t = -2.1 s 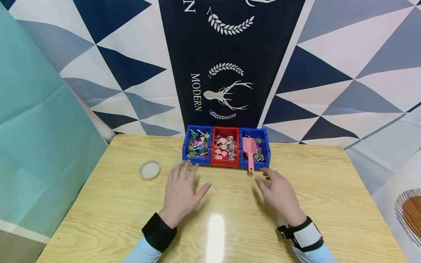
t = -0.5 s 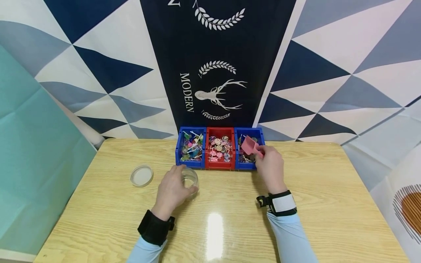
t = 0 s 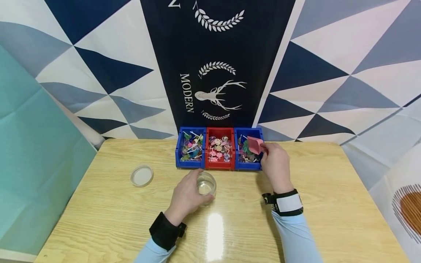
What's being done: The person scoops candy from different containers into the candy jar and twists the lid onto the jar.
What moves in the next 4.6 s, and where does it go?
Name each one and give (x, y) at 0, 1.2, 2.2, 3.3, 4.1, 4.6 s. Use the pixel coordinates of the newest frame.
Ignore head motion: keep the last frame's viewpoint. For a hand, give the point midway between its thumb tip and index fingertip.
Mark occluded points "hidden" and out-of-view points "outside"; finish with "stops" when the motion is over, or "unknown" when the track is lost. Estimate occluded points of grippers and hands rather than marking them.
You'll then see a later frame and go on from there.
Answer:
clear round candy jar: (206, 186) (212, 188) (211, 189) (219, 183) stops
left hand: (215, 183) (221, 186) (221, 186) (230, 184) stops
right hand: (270, 147) (257, 146) (269, 146) (269, 148) (272, 149) (274, 147)

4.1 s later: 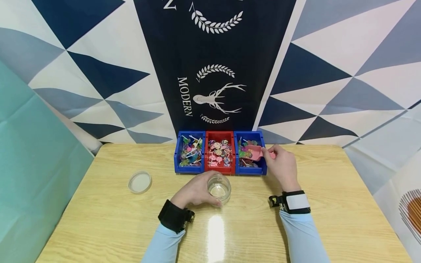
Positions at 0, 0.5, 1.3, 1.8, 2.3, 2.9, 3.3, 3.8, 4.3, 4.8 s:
pink plastic scoop: (255, 153) (256, 152) (257, 148) (245, 162) (237, 174) (237, 175) (237, 174) (237, 174) (250, 151) (256, 149)
right hand: (273, 152) (275, 151) (280, 147) (267, 156) (258, 168) (255, 168) (254, 168) (254, 169) (268, 151) (272, 148)

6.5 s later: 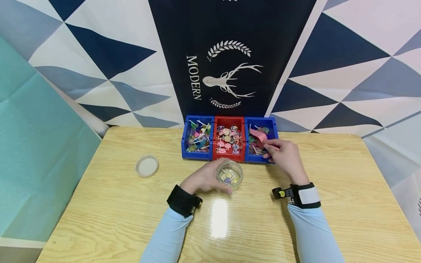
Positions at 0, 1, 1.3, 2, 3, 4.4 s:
pink plastic scoop: (261, 137) (260, 135) (261, 136) (262, 137) (264, 138) (255, 150)
right hand: (272, 144) (271, 142) (271, 140) (284, 137) (293, 134) (283, 138)

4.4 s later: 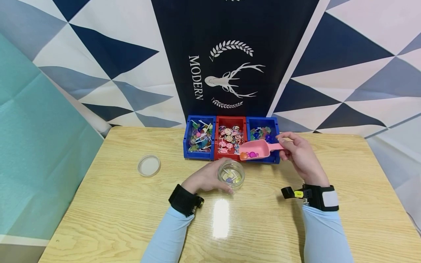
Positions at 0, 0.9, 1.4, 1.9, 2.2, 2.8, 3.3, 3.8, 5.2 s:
pink plastic scoop: (257, 150) (249, 163) (259, 146) (273, 135) (270, 137) (265, 139) (266, 140) (262, 137) (266, 137)
right hand: (285, 138) (270, 148) (286, 137) (294, 133) (290, 135) (284, 136) (286, 137) (278, 138) (292, 135)

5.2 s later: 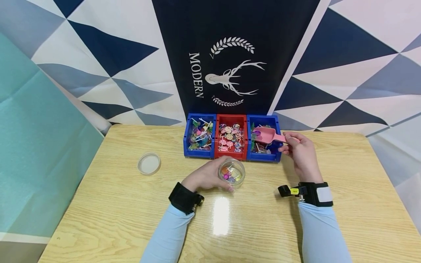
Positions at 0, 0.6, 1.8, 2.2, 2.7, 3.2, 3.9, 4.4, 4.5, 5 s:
pink plastic scoop: (266, 135) (269, 133) (255, 152) (252, 158) (250, 160) (263, 139) (266, 129) (263, 133) (261, 132) (263, 135)
right hand: (293, 134) (298, 132) (281, 135) (274, 139) (272, 142) (291, 130) (282, 141) (275, 139) (272, 139) (282, 135)

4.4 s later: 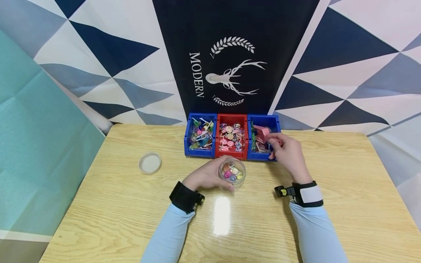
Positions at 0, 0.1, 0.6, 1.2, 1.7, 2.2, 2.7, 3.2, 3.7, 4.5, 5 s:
pink plastic scoop: (263, 133) (261, 132) (263, 135) (268, 132) (271, 131) (261, 140) (252, 154) (251, 158) (254, 151) (271, 125) (265, 132)
right hand: (275, 138) (273, 139) (282, 135) (292, 133) (300, 131) (291, 132) (277, 139) (274, 141) (279, 138) (287, 133) (279, 142)

